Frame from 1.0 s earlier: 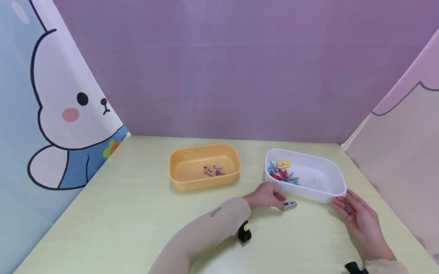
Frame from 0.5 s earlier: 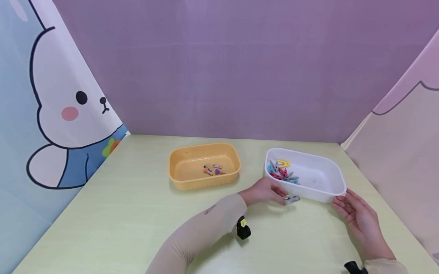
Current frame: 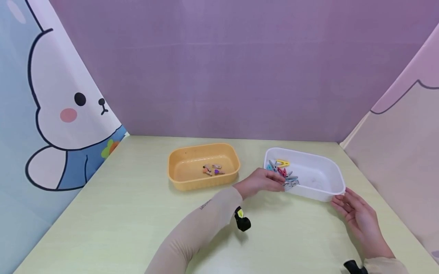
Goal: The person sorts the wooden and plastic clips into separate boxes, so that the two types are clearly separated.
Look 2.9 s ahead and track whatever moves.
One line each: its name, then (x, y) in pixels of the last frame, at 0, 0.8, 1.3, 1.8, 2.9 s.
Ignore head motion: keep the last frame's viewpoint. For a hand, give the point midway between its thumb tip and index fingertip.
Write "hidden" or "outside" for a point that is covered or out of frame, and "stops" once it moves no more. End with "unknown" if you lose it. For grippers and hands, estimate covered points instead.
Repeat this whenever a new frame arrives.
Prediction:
gray plastic clothespin: (291, 183) (291, 161) (289, 156) (282, 159) (285, 174)
left hand: (284, 186) (286, 164) (285, 158) (279, 157) (279, 160)

